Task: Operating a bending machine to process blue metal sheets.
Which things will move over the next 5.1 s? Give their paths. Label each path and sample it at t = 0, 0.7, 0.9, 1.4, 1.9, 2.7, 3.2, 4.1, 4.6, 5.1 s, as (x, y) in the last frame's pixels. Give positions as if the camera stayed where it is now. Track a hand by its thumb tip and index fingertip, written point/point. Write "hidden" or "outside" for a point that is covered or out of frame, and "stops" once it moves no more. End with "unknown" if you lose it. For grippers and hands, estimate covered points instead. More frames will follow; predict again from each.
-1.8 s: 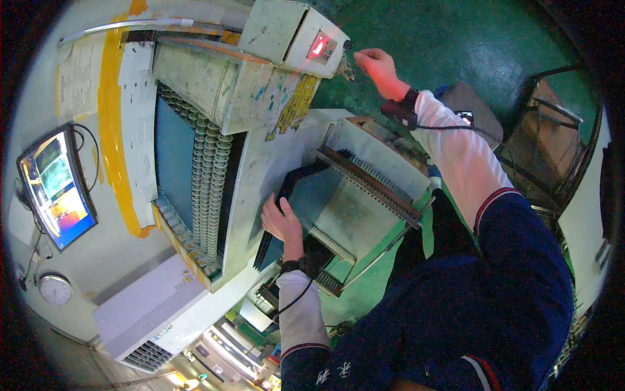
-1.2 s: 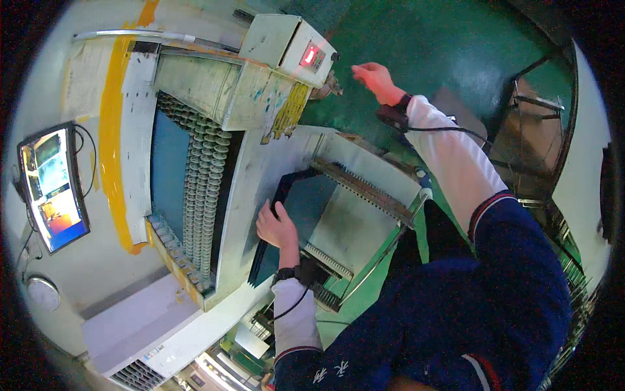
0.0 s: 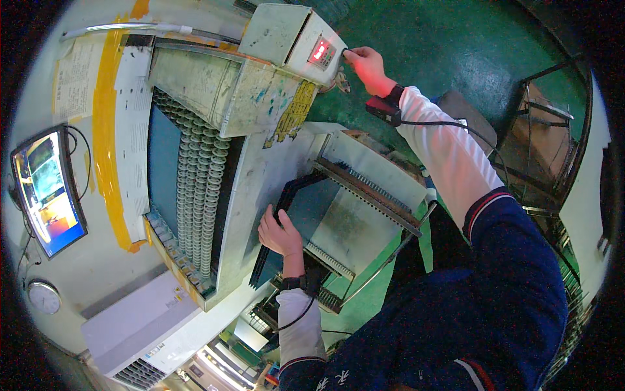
right hand: (345, 52)/(348, 54) (345, 51)/(347, 53) (345, 52)/(347, 53) (347, 51)/(349, 52) (347, 52)/(350, 52) (345, 51)/(348, 52) (346, 52)/(349, 54) (346, 51)/(348, 54) (345, 51)/(348, 53) (399, 127)/(402, 127)

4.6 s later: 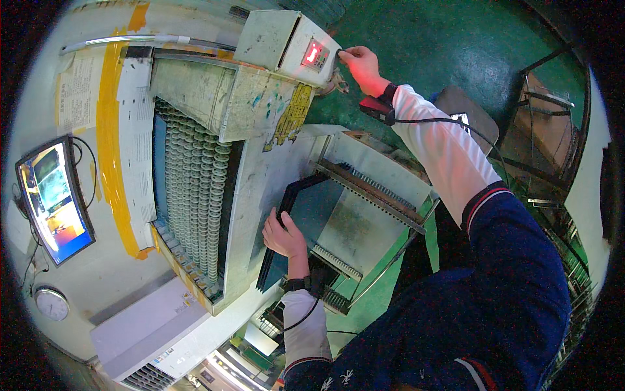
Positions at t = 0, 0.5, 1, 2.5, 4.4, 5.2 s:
blue metal sheet: (307, 221) (307, 221) (307, 221) (222, 247) (182, 199) (176, 201)
left hand: (285, 213)/(274, 210) (283, 210)/(271, 207) (301, 251)/(280, 240) (192, 291)/(185, 286) (211, 219)/(202, 214) (279, 255)/(267, 246)
right hand: (341, 52)/(344, 54) (399, 124)/(401, 124) (487, 242)/(492, 244) (476, 239)/(478, 243) (487, 244)/(483, 248) (476, 263)/(477, 267)

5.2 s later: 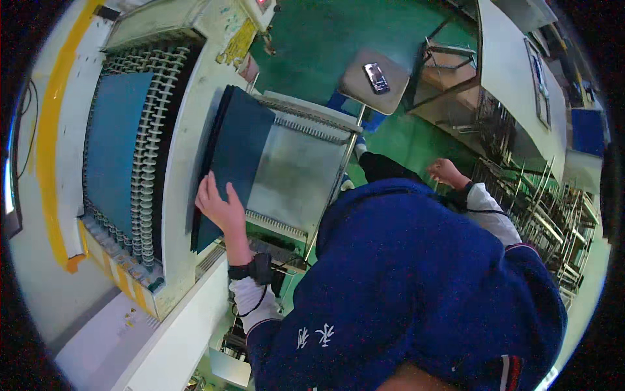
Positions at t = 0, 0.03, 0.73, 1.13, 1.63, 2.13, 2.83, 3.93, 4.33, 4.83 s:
blue metal sheet: (237, 156) (237, 156) (238, 159) (230, 161) (214, 168) (140, 190) (178, 169) (157, 160) (154, 159) (154, 154)
left hand: (227, 185)/(212, 173) (227, 185)/(212, 173) (221, 174)/(211, 171) (207, 177)/(194, 177) (171, 204)/(160, 207) (151, 302)/(144, 289) (205, 227)/(206, 220) (179, 208)/(186, 197) (175, 207)/(181, 194) (172, 203)/(180, 188)
right hand: (428, 168)/(432, 173) (429, 169)/(432, 174) (430, 179)/(433, 181) (428, 165)/(430, 170) (430, 148)/(434, 151) (415, 131)/(419, 135) (419, 125)/(423, 129) (427, 146)/(431, 151) (426, 150)/(429, 153) (427, 153)/(431, 156)

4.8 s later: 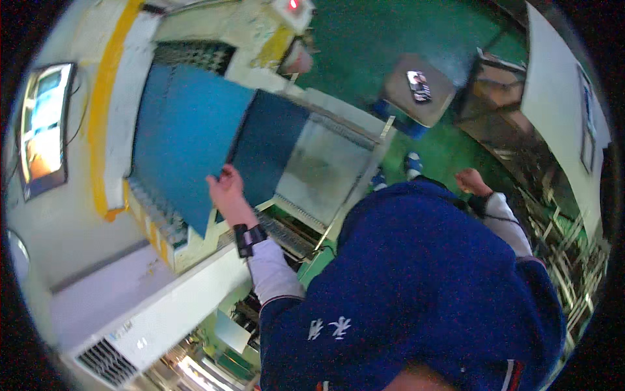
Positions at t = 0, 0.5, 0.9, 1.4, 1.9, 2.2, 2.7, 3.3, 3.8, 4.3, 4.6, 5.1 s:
blue metal sheet: (195, 137) (192, 140) (187, 142) (185, 138) (183, 141) (187, 137) (183, 138) (177, 131) stops
left hand: (205, 180)/(213, 169) (205, 175)/(212, 166) (205, 172)/(211, 163) (203, 171)/(210, 161) (203, 168)/(208, 157) (198, 168)/(205, 160) (202, 164)/(211, 158) (238, 168)/(227, 162) (251, 172)/(230, 159) (243, 167)/(232, 161) (243, 164)/(232, 161) (240, 163)/(230, 162)

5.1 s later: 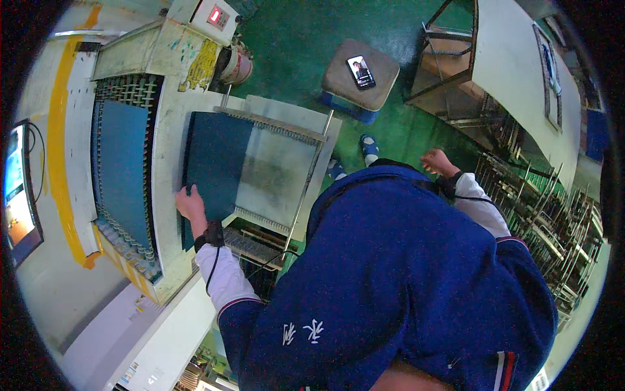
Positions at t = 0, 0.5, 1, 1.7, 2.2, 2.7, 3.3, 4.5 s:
blue metal sheet: (215, 170) (196, 173) (129, 227) (196, 215) (198, 189) (196, 187) (189, 180) (178, 176)
left hand: (194, 186)/(185, 186) (159, 196)/(151, 199) (155, 312)/(150, 305) (231, 275)/(229, 266) (228, 245)/(229, 237) (222, 243)/(221, 234) (217, 240)/(218, 232) (204, 231)/(204, 223)
right hand: (421, 158)/(423, 162) (430, 150)/(433, 153) (406, 135)/(412, 138) (405, 120)/(407, 123) (411, 137)/(414, 137) (394, 130)/(399, 133) stops

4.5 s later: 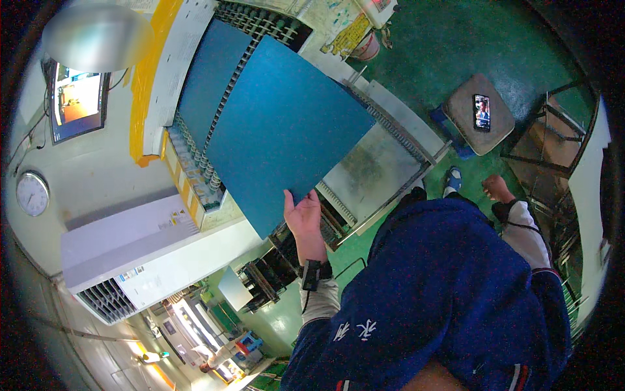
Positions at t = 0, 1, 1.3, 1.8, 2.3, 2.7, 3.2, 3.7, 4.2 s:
blue metal sheet: (283, 129) (275, 126) (272, 122) (269, 118) (265, 116) (260, 118) (259, 115) (256, 113) (252, 111)
left hand: (286, 192)/(290, 184) (276, 183)/(279, 174) (275, 180)/(277, 170) (272, 174)/(276, 165) (268, 170)/(273, 160) (263, 170)/(270, 161) (257, 165)/(264, 156) (255, 162)/(262, 154) (253, 160)/(259, 151)

